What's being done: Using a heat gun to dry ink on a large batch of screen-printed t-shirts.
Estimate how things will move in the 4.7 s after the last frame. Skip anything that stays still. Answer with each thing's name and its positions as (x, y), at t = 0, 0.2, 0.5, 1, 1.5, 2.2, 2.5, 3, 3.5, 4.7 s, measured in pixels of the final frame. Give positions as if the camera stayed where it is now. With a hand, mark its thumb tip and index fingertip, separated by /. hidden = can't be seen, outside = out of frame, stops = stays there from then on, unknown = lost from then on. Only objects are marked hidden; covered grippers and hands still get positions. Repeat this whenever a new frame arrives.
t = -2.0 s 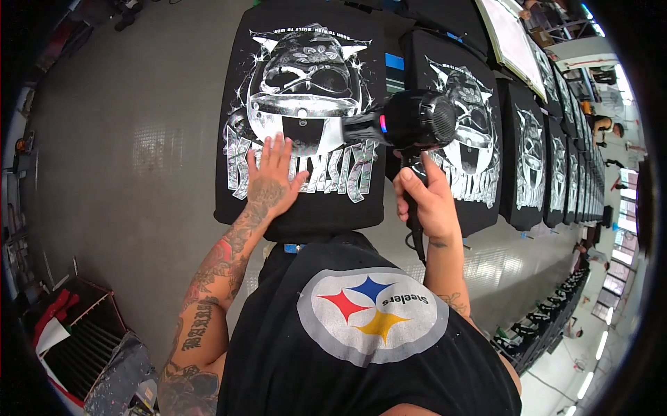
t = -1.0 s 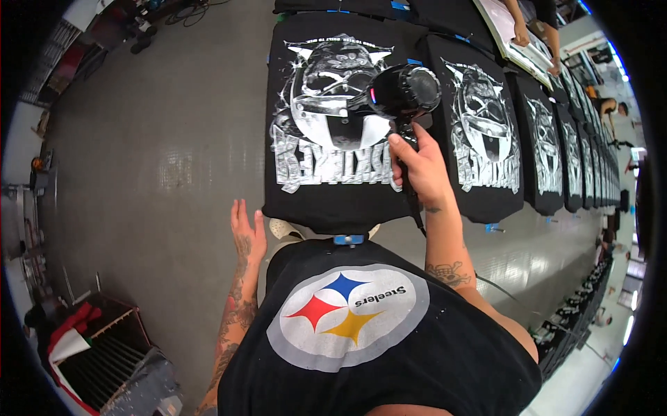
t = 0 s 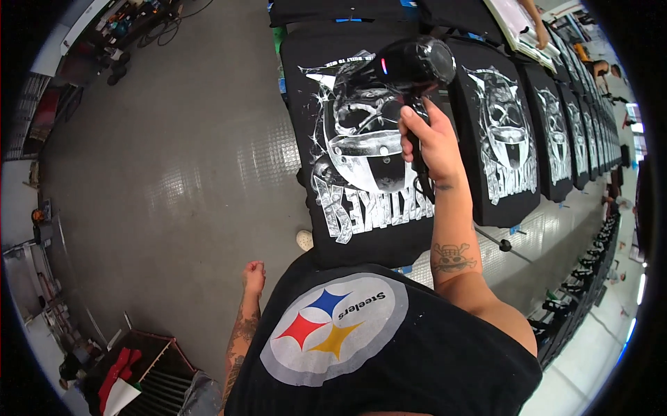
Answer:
black hair dryer (heat gun): (411, 67) (368, 44) (390, 30) (458, 48) (387, 27) (471, 59) (414, 38) (471, 100) (415, 224) (554, 224)
left hand: (261, 261)/(261, 262) (263, 277)/(263, 279) (267, 278)/(267, 280) (260, 262)/(261, 263) (271, 277)/(272, 278) (265, 252)/(265, 254) (271, 261)/(272, 263) (269, 265)/(274, 270) (295, 179)/(298, 173) (453, 161)/(447, 157)
right hand: (402, 108)/(399, 108) (364, 86)/(363, 85) (379, 66)/(381, 71) (442, 71)/(442, 81) (382, 62)/(384, 70) (456, 82)/(456, 92) (403, 73)/(406, 80) (449, 137)/(450, 141) (413, 274)/(411, 244) (541, 250)/(540, 236)

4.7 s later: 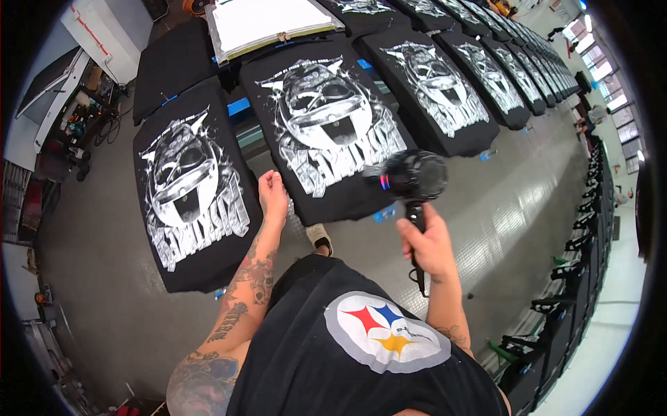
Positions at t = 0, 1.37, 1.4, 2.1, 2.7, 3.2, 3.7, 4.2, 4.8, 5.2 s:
black hair dryer (heat gun): (412, 178) (336, 99) (333, 100) (389, 80) (311, 42) (334, 22) (303, 33) (374, 31) (395, 74) (405, 111)
left hand: (274, 173)/(274, 172) (261, 136)/(258, 138) (261, 137)/(259, 140) (252, 109)/(249, 111) (251, 109)/(248, 111) (251, 109)/(250, 112) (251, 110)/(251, 114) (300, 106)/(286, 89) (320, 126)/(302, 106) (309, 168)/(298, 146)
right hand: (397, 224)/(401, 205) (345, 133)/(342, 127) (342, 134)/(341, 128) (389, 111)/(387, 108) (313, 69)/(315, 71) (327, 45)/(333, 50) (307, 57)/(311, 61) (371, 49)/(370, 54) (395, 100)/(393, 102) (404, 146)/(399, 133)

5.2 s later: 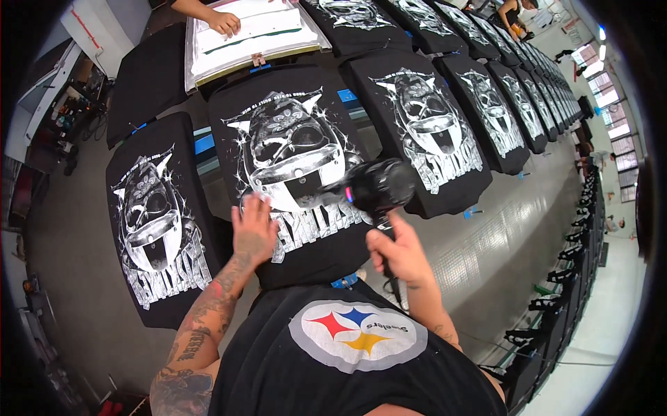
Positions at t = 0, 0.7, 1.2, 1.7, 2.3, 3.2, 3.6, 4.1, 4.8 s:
black hair dryer (heat gun): (378, 187) (462, 225) (493, 185) (514, 158) (504, 139) (480, 132) (478, 138) (489, 143) (505, 155)
left hand: (275, 223)/(265, 199) (335, 215)/(317, 191) (374, 190)/(356, 168) (397, 163)/(377, 152) (375, 200)/(362, 197) (398, 199)/(396, 204) (388, 186)/(386, 184) (382, 172)/(378, 172) (376, 173)/(371, 174)
right hand: (367, 235)/(369, 210) (459, 263)/(452, 244) (486, 218)/(482, 205) (506, 183)/(503, 175) (508, 169)/(500, 152) (490, 162)/(478, 154) (492, 168)/(480, 159) (499, 173)/(487, 162) (517, 179)/(507, 171)

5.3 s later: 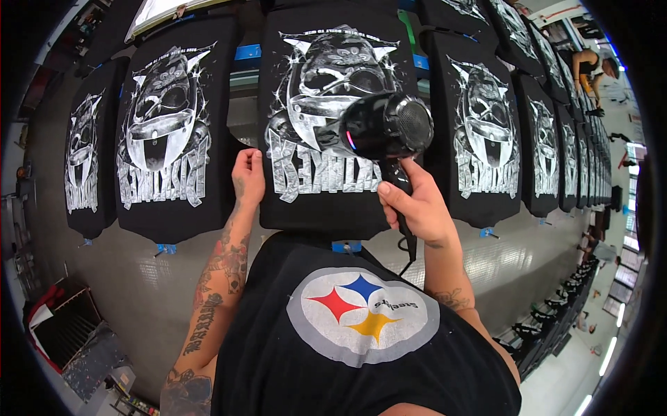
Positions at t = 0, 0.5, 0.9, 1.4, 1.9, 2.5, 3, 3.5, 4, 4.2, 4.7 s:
black hair dryer (heat gun): (384, 128) (432, 140) (402, 105) (356, 12) (421, 9) (410, 2) (442, 39) (454, 132) (432, 165) (460, 220) (522, 215)
left hand: (259, 151)/(259, 152) (260, 106)/(258, 104) (269, 60)/(263, 53) (270, 61)/(264, 53) (271, 61)/(264, 55) (284, 61)/(272, 47) (321, 72)/(308, 44) (346, 182)/(350, 144) (300, 144)/(286, 115) (331, 162)/(319, 134) (381, 158)/(375, 128)
right hand: (380, 182)/(378, 159) (411, 187)/(415, 169) (387, 148)/(390, 133) (344, 44)/(344, 49) (397, 32)/(400, 40) (391, 27)/(392, 35) (420, 69)/(420, 72) (426, 162)/(428, 154) (417, 215)/(417, 189) (451, 261)/(445, 236) (504, 240)/(501, 228)

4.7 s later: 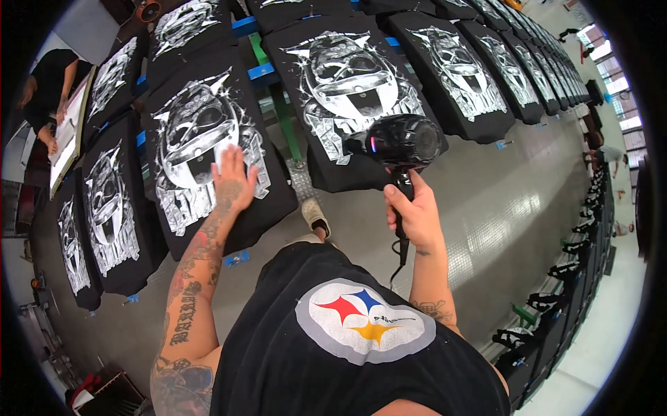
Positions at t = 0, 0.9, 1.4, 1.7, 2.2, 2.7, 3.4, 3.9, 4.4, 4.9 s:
black hair dryer (heat gun): (401, 142) (414, 119) (440, 77) (434, 60) (372, 70) (389, 78) (413, 69) (393, 54) (356, 57) (436, 58)
left hand: (255, 169)/(238, 147) (298, 126)/(280, 117) (298, 155)/(292, 153) (300, 165)/(290, 163) (297, 137)/(290, 134) (288, 127)/(288, 125) (297, 127)/(298, 128) (304, 130)/(305, 131) (305, 121)/(305, 122) (304, 112)/(305, 110)
right hand: (385, 185)/(387, 173) (428, 150)/(417, 137) (451, 104)/(440, 96) (441, 89)/(431, 83) (392, 100)/(380, 97) (399, 114)/(391, 105) (413, 100)/(410, 94) (399, 82)/(395, 79) (368, 87)/(362, 81) (432, 84)/(429, 81)

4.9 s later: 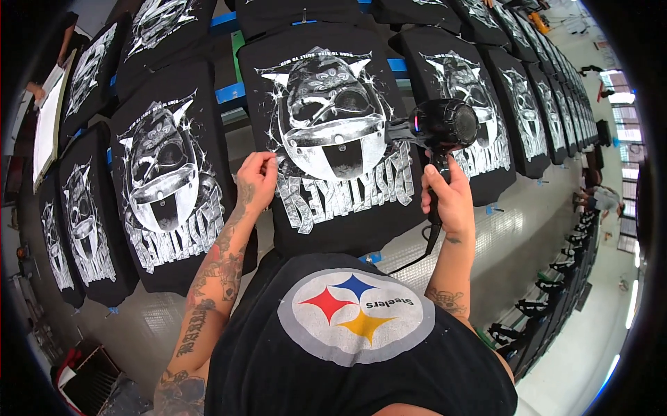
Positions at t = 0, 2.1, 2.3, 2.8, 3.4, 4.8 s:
black hair dryer (heat gun): (442, 126) (360, 16) (384, 19) (320, 18) (408, 32) (373, 173)
left hand: (271, 160)/(272, 156) (275, 119)/(261, 104) (274, 119)/(262, 105) unknown
right hand: (425, 166)/(424, 152) (347, 48)/(351, 53) (370, 46)/(373, 52) (316, 52)/(321, 57) (401, 58)/(402, 67) (373, 225)/(367, 214)

